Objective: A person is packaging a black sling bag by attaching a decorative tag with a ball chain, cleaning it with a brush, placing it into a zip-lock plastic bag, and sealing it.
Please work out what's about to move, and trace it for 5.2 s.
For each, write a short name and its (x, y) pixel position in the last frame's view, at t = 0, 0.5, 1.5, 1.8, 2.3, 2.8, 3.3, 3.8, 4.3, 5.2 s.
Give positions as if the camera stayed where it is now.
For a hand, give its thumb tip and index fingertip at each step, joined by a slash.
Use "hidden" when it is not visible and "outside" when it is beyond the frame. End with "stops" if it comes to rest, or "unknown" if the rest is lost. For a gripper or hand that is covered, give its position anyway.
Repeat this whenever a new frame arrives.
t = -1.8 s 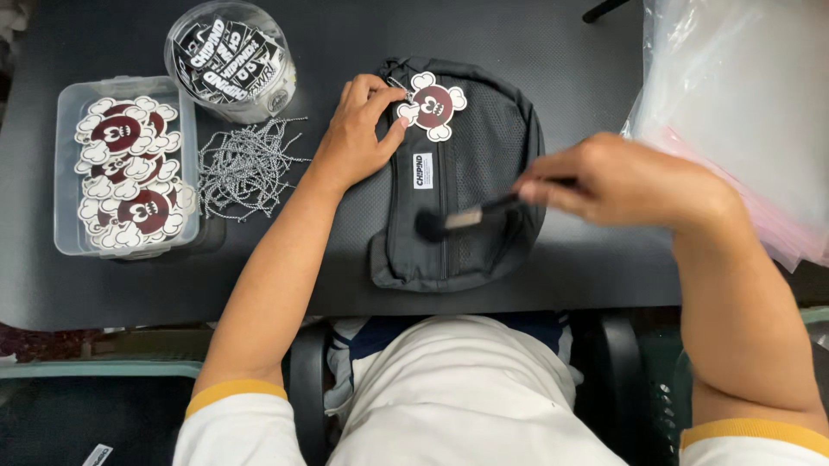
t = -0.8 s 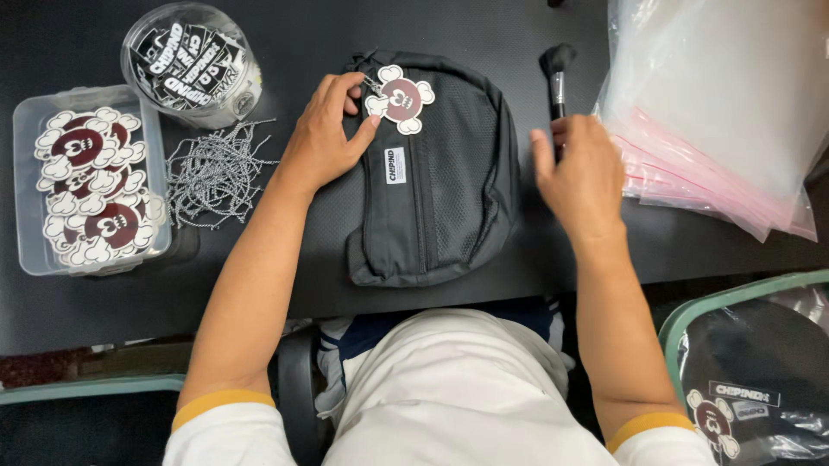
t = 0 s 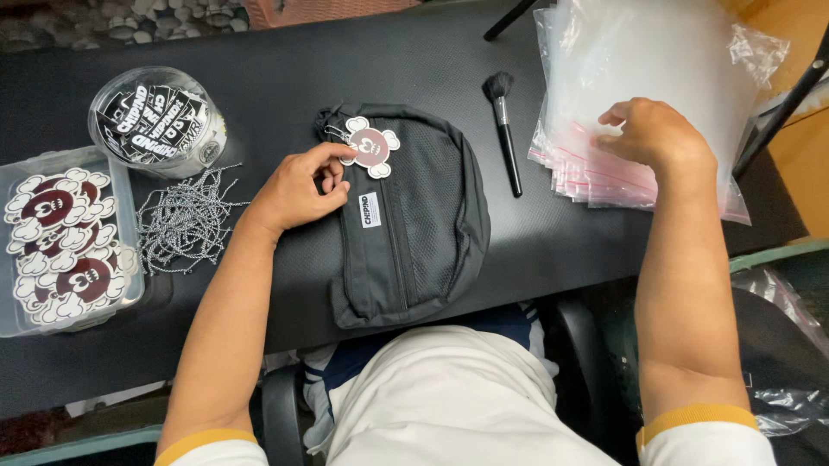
black sling bag with skull tag: (408, 214) (408, 214) (408, 214) (408, 214) (408, 214) (408, 214) (408, 214) (408, 214) (402, 214) (407, 231)
clear zip-lock bag: (641, 84) (660, 77) (397, 134) (355, 81) (338, 80) (345, 74) (356, 75) (352, 77) (358, 60) (359, 76)
left hand: (343, 187)/(356, 160) (344, 185)/(358, 162) (332, 163)/(329, 125) (305, 126)/(292, 102) (342, 152)/(331, 143) (315, 129)/(317, 119) (313, 138)/(311, 134) (314, 124)/(308, 123) (298, 72)/(294, 78) (318, 136)/(314, 124)
right hand: (600, 141)/(603, 124) (639, 108)/(642, 108) (336, 227)/(326, 226) (396, 167)/(404, 161) (380, 142)/(394, 143) (403, 121)/(401, 116) (402, 109)/(392, 120) (448, 132)/(464, 106) (445, 154)/(450, 124) (472, 172)/(467, 152)

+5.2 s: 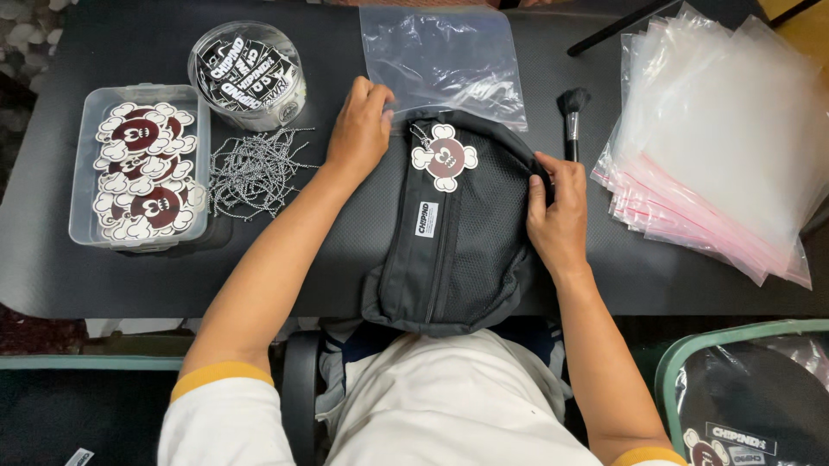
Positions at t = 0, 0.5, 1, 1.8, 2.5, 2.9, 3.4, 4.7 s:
black sling bag with skull tag: (461, 223) (455, 212) (446, 191) (450, 216) (463, 149) (460, 131) (457, 116) (454, 95)
clear zip-lock bag: (443, 65) (447, 62) (447, 61) (450, 81) (453, 83) (453, 95) (452, 94) (452, 103)
left hand: (389, 116)/(389, 103) (402, 120)/(405, 109) (397, 124)/(398, 112) (399, 153)/(398, 140) (392, 164)/(403, 149) (381, 183)/(382, 157) (376, 167)/(374, 147) (391, 192)/(405, 185)
right hand: (537, 178)/(537, 157) (532, 152)/(536, 130) (507, 132)/(512, 120) (433, 326)/(417, 280) (470, 231)/(451, 227) (472, 213)/(468, 207) (452, 194)/(454, 194) (514, 191)/(503, 182)

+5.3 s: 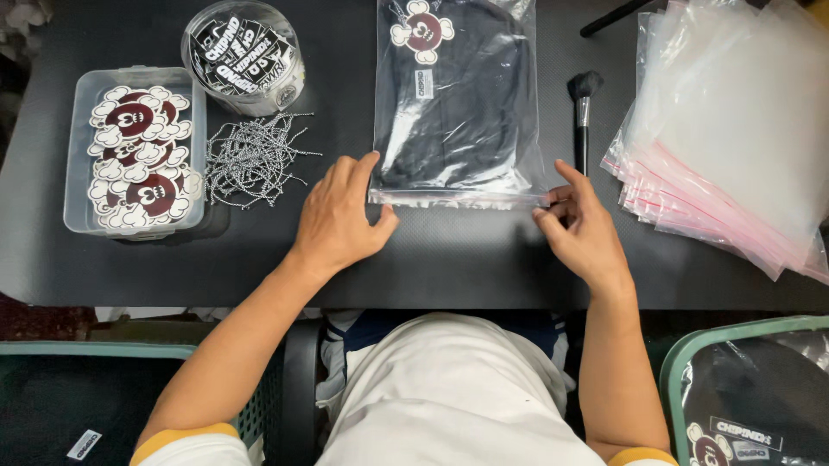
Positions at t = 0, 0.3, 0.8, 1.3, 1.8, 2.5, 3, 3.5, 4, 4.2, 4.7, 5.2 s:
left hand: (386, 209)/(376, 155) (376, 185)/(372, 164) (373, 192)/(369, 163) (448, 213)/(460, 188) (469, 206)/(465, 210) (469, 205)/(463, 212) (467, 205)/(465, 208) (317, 83)/(315, 78) (259, 61)/(251, 59) (254, 57)/(253, 64) unknown
right hand: (539, 215)/(558, 166) (546, 192)/(547, 170) (545, 196)/(545, 178) (545, 198)/(540, 184) (548, 201)/(547, 191) (543, 221)/(536, 209) (541, 227)/(535, 209) (538, 237)/(526, 205) (535, 234)/(521, 209) (531, 233)/(520, 208) (532, 232)/(523, 209) (521, 232)/(513, 207)

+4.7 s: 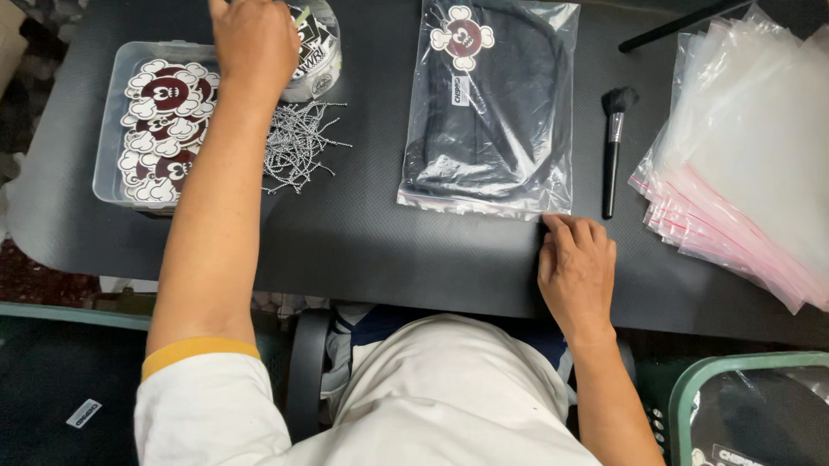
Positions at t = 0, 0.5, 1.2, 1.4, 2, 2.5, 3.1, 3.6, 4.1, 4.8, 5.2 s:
black and white logo sticker: hidden hidden hidden (520, 221) (499, 210) (477, 164) (471, 142) stops
right hand: (552, 241)/(545, 217) (542, 240)/(536, 215) (500, 241)/(510, 230) (536, 239)/(543, 236) (509, 224)/(508, 230) (495, 196)/(492, 202) (524, 220)/(545, 197) (545, 227)/(570, 195) (568, 211)/(580, 198) (545, 234)/(555, 209) (539, 226)/(554, 206)

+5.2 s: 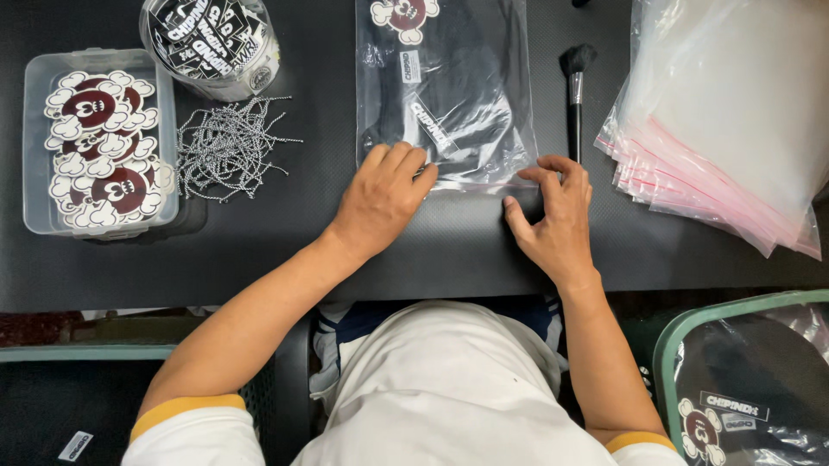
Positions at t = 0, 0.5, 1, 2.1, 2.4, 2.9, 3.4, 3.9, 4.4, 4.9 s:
left hand: (426, 169)/(428, 173) (430, 168)/(423, 179) (428, 178)/(433, 184) (426, 191)/(424, 199) (423, 190)/(422, 198) (423, 191)/(423, 195) (421, 192)/(422, 194) (419, 193)/(422, 196) (394, 191)/(401, 193) (374, 194)/(375, 200)
right hand: (510, 201)/(523, 178) (533, 182)/(546, 188) (540, 181)/(550, 173) (516, 208)/(503, 191) (518, 211)/(502, 191) (513, 215)/(496, 188) (504, 217)/(485, 190) (493, 218)/(472, 192) (485, 219)/(462, 191) (478, 219)/(454, 191)

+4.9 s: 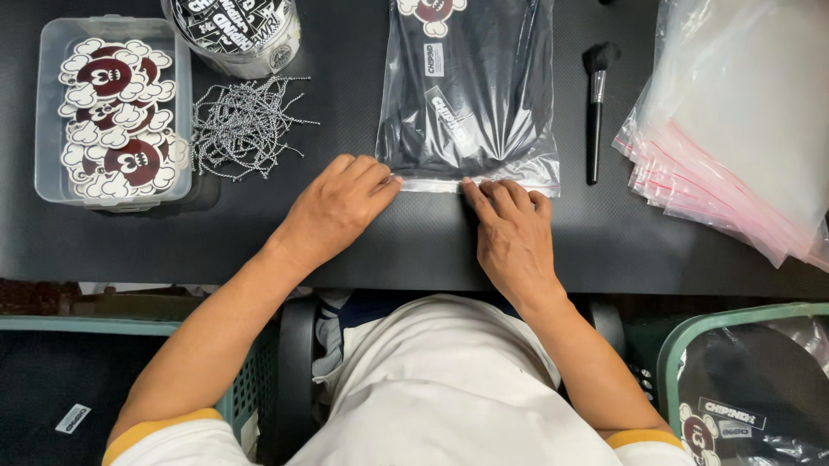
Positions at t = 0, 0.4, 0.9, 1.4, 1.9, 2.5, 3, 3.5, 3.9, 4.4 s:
left hand: (388, 183)/(389, 190) (385, 184)/(387, 191) (376, 186)/(380, 186) (395, 202)/(385, 182) (402, 204)/(389, 185) (416, 210)/(396, 185) (424, 207)/(404, 183) (431, 207)/(413, 186) (432, 204)/(419, 182) (438, 206)/(423, 186)

